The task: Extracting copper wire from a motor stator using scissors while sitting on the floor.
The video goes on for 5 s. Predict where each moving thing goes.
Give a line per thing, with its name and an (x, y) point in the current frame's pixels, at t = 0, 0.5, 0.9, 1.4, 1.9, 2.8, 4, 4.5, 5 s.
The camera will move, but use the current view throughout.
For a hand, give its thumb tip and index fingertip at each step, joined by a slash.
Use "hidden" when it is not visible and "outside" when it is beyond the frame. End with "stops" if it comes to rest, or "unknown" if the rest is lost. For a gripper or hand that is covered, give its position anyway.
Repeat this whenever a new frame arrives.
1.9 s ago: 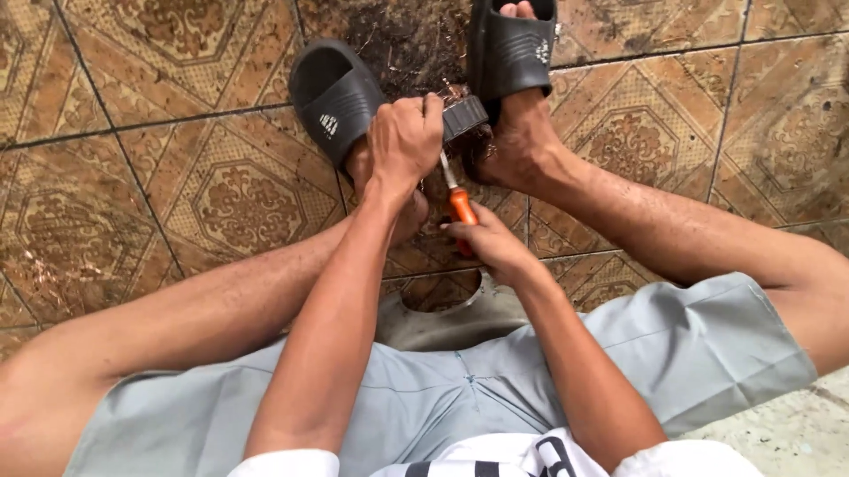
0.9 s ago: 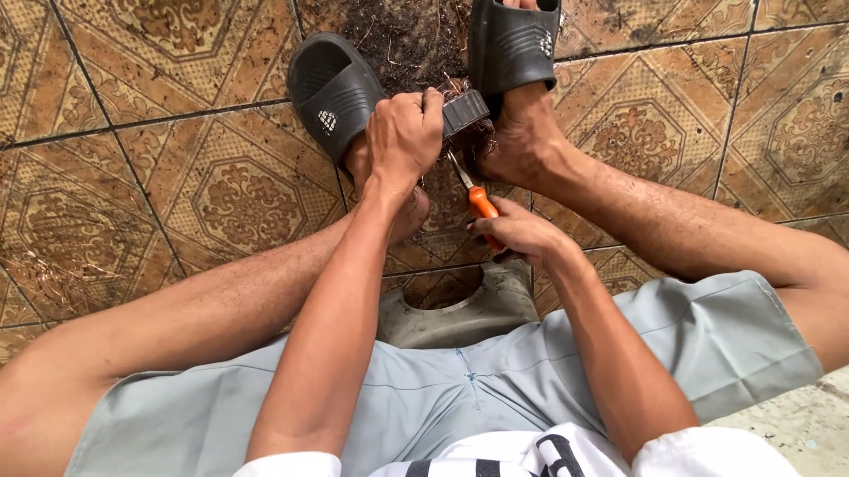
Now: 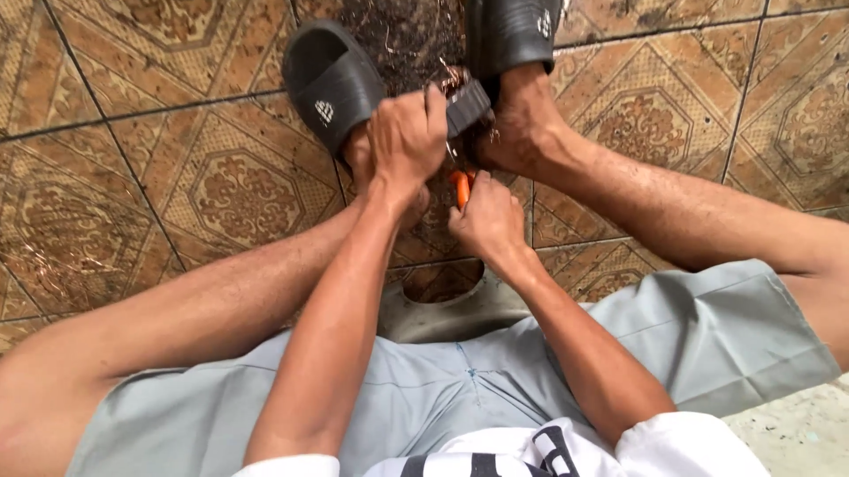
gray motor stator with copper windings: (455, 113) (457, 104) (459, 109) (454, 105) (453, 111) (453, 113) (449, 89) (445, 105) (445, 103)
orange-handled pliers: (460, 184) (480, 180) (478, 189) (471, 174) (464, 195) (454, 189) (457, 160) (441, 188) (446, 177)
left hand: (435, 94)/(429, 138) (435, 80)/(431, 126) (429, 86)/(435, 130) (425, 86)/(428, 128) (432, 89)/(428, 135) (423, 89)/(429, 132) (422, 81)/(425, 129) (414, 88)/(422, 132) (416, 88)/(422, 131)
right hand: (490, 112)/(481, 59) (479, 205)/(473, 202) (477, 220)/(492, 197) (486, 188)/(474, 189) (464, 224)/(487, 190) (452, 216)/(475, 189) (463, 176)/(453, 180) (442, 215)/(467, 190) (446, 199)/(457, 197)

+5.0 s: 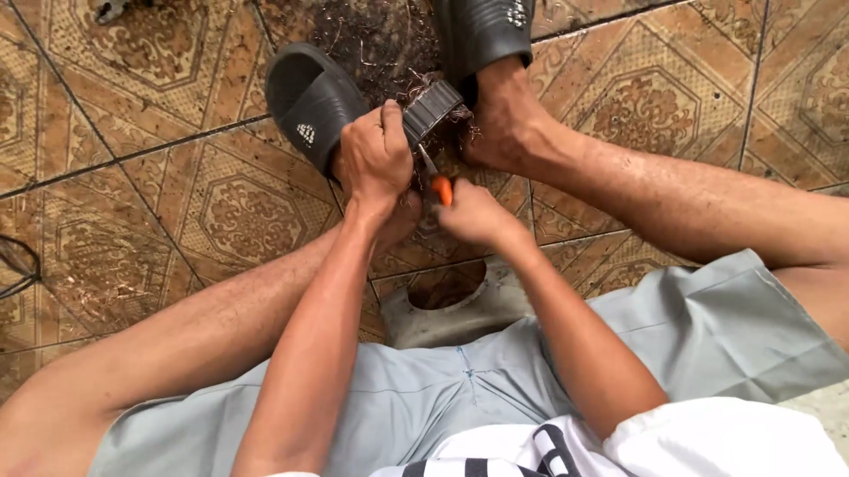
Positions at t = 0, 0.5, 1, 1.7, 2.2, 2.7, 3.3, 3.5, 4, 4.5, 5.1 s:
gray motor stator with copper windings: (421, 115) (420, 116) (419, 106) (413, 107) (416, 108) (415, 108) (410, 108) (411, 107) (412, 100) (411, 106) (412, 111)
orange-handled pliers: (439, 184) (435, 180) (428, 177) (429, 173) (430, 170) (425, 169) (424, 163) (425, 162) (426, 155) (432, 158) (486, 193)
left hand: (389, 105)/(402, 146) (387, 103)/(393, 145) (385, 98)/(395, 138) (382, 102)/(398, 140) (380, 100)/(398, 137) (379, 97)/(394, 142) stops
right hand: (440, 206)/(454, 202) (443, 197)/(425, 195) (456, 133)/(451, 112) (430, 189)/(444, 189) (423, 192)/(448, 187) (428, 173)/(422, 182) (431, 164)/(415, 171) (425, 172)/(421, 183) (436, 158)/(417, 165) (444, 148)/(423, 164) (478, 209)/(503, 205)

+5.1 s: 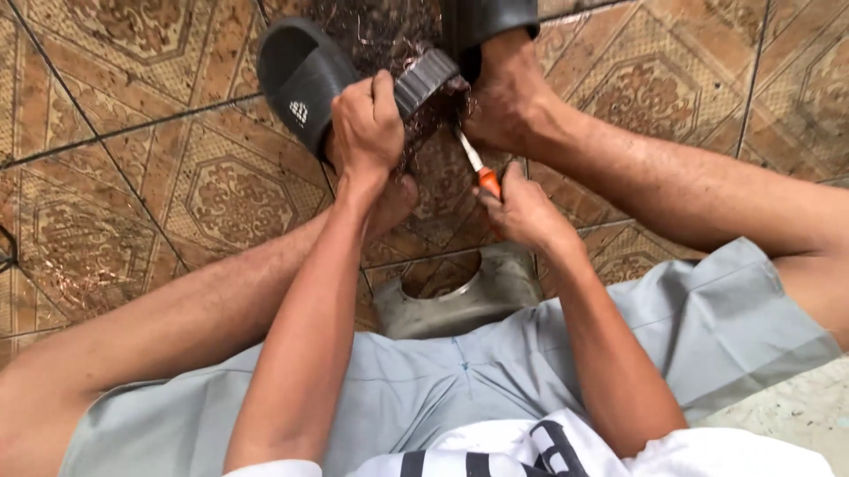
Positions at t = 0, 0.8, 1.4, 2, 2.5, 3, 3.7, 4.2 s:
orange-handled pliers: (486, 178) (445, 181) (449, 181) (439, 174) (430, 177) (451, 160) (449, 122) (477, 183)
right hand: (478, 193)/(503, 190) (470, 89)/(448, 17) (464, 96)/(447, 19) (460, 99)/(449, 31) (430, 186)/(429, 189) (447, 161)/(442, 170) (440, 139)/(446, 147) (468, 190)/(478, 205)

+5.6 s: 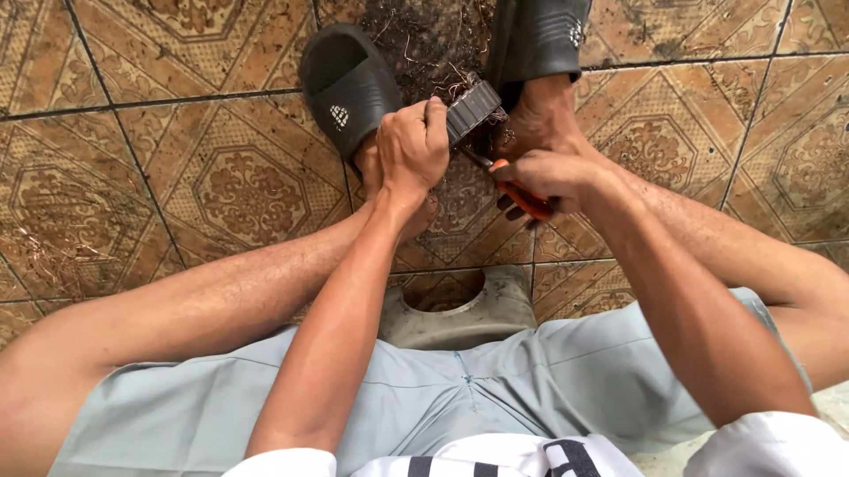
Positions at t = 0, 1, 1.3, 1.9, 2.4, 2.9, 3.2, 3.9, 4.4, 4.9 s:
orange-handled pliers: (503, 174) (477, 185) (484, 195) (477, 198) (482, 193) (477, 194) (494, 207) (484, 195) (481, 198) (484, 178)
right hand: (497, 173)/(506, 191) (465, 202)/(481, 208) (492, 191)/(489, 203) (479, 179)/(477, 200) (472, 199)/(476, 215) (493, 175)/(487, 199) (487, 148)/(504, 126) (481, 187)/(481, 205) (480, 182)/(478, 204) (498, 119)/(504, 51)

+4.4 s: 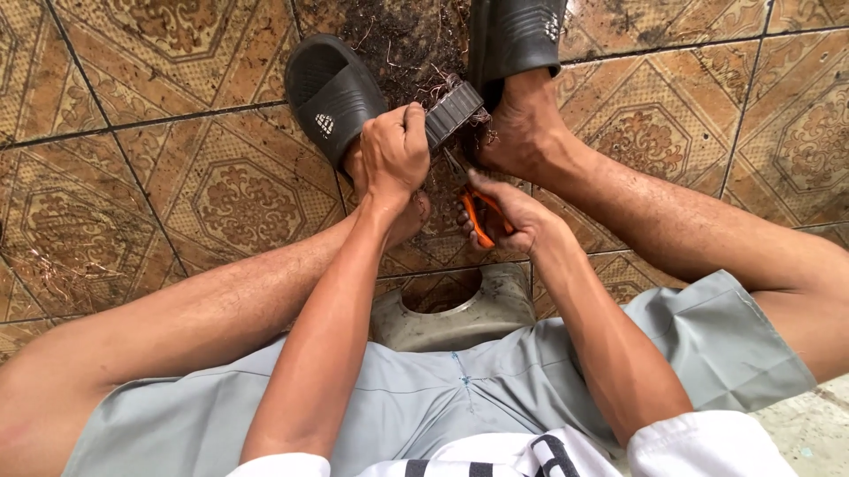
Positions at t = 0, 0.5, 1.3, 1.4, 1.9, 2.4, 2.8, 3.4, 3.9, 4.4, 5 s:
gray motor stator with copper windings: (442, 118) (443, 121) (443, 109) (439, 122) (443, 121) (444, 117) (443, 112) (431, 122) (466, 97) (469, 102) (475, 118)
orange-handled pliers: (472, 196) (469, 178) (463, 193) (474, 198) (482, 194) (476, 194) (484, 190) (482, 204) (472, 254) (492, 217) (501, 227)
left hand: (412, 110)/(419, 146) (413, 119)/(414, 155) (406, 105)/(417, 145) (403, 107)/(414, 146) (412, 115)/(420, 152) (411, 116)/(419, 151) (414, 109)/(418, 146) (399, 111)/(398, 129) (457, 82)/(436, 105) (465, 90)/(435, 101) (474, 118)/(454, 128)
right hand: (470, 180)/(470, 202) (479, 118)/(478, 52) (455, 216)/(470, 209) (474, 215)/(495, 190) (476, 206)/(483, 208) (465, 219)/(489, 209) (479, 199)/(474, 204) (479, 226)/(493, 213) (479, 263)/(484, 258) (505, 237)/(505, 223) (515, 216)/(517, 195)

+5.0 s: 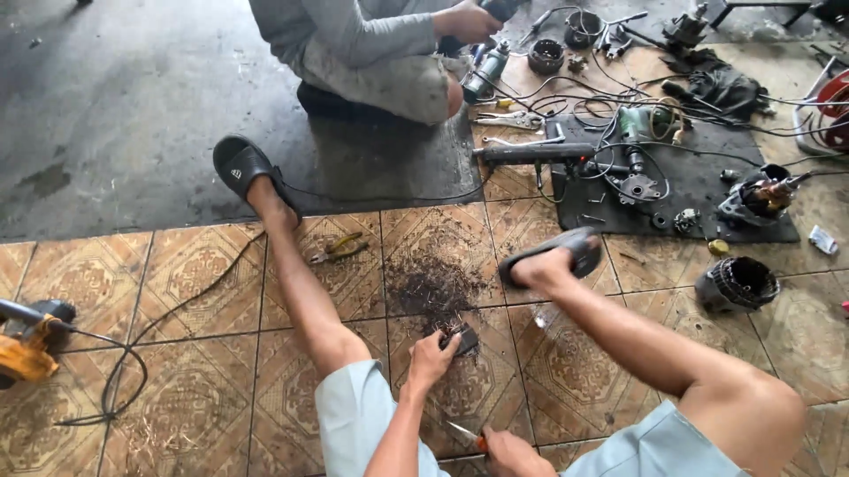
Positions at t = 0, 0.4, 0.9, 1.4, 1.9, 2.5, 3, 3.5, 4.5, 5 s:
gray motor stator with copper windings: (458, 341) (456, 341) (453, 347) (451, 346) (452, 346) (454, 358) (455, 362) (456, 360) (441, 357) (441, 357)
orange-handled pliers: (480, 443) (482, 440) (471, 418) (471, 411) (459, 405) (457, 400) (457, 397) (459, 391) (451, 389) (449, 389)
left hand: (457, 337)/(445, 349) (458, 329)/(449, 338) (451, 328)/(445, 345) (454, 318)/(448, 336) (451, 321)/(443, 341) (457, 341)/(444, 357) (457, 342)/(443, 357) (459, 342)/(444, 357) (455, 398)/(448, 410) (453, 393)/(447, 406)
right hand: (490, 431)/(490, 413) (486, 461)/(489, 436) (471, 428)/(473, 436) (468, 417)/(471, 417) (461, 407)/(455, 412) (460, 392)/(452, 405) (463, 398)/(467, 403) (461, 390)/(472, 398) (454, 395)/(455, 409) (456, 389)/(455, 401)

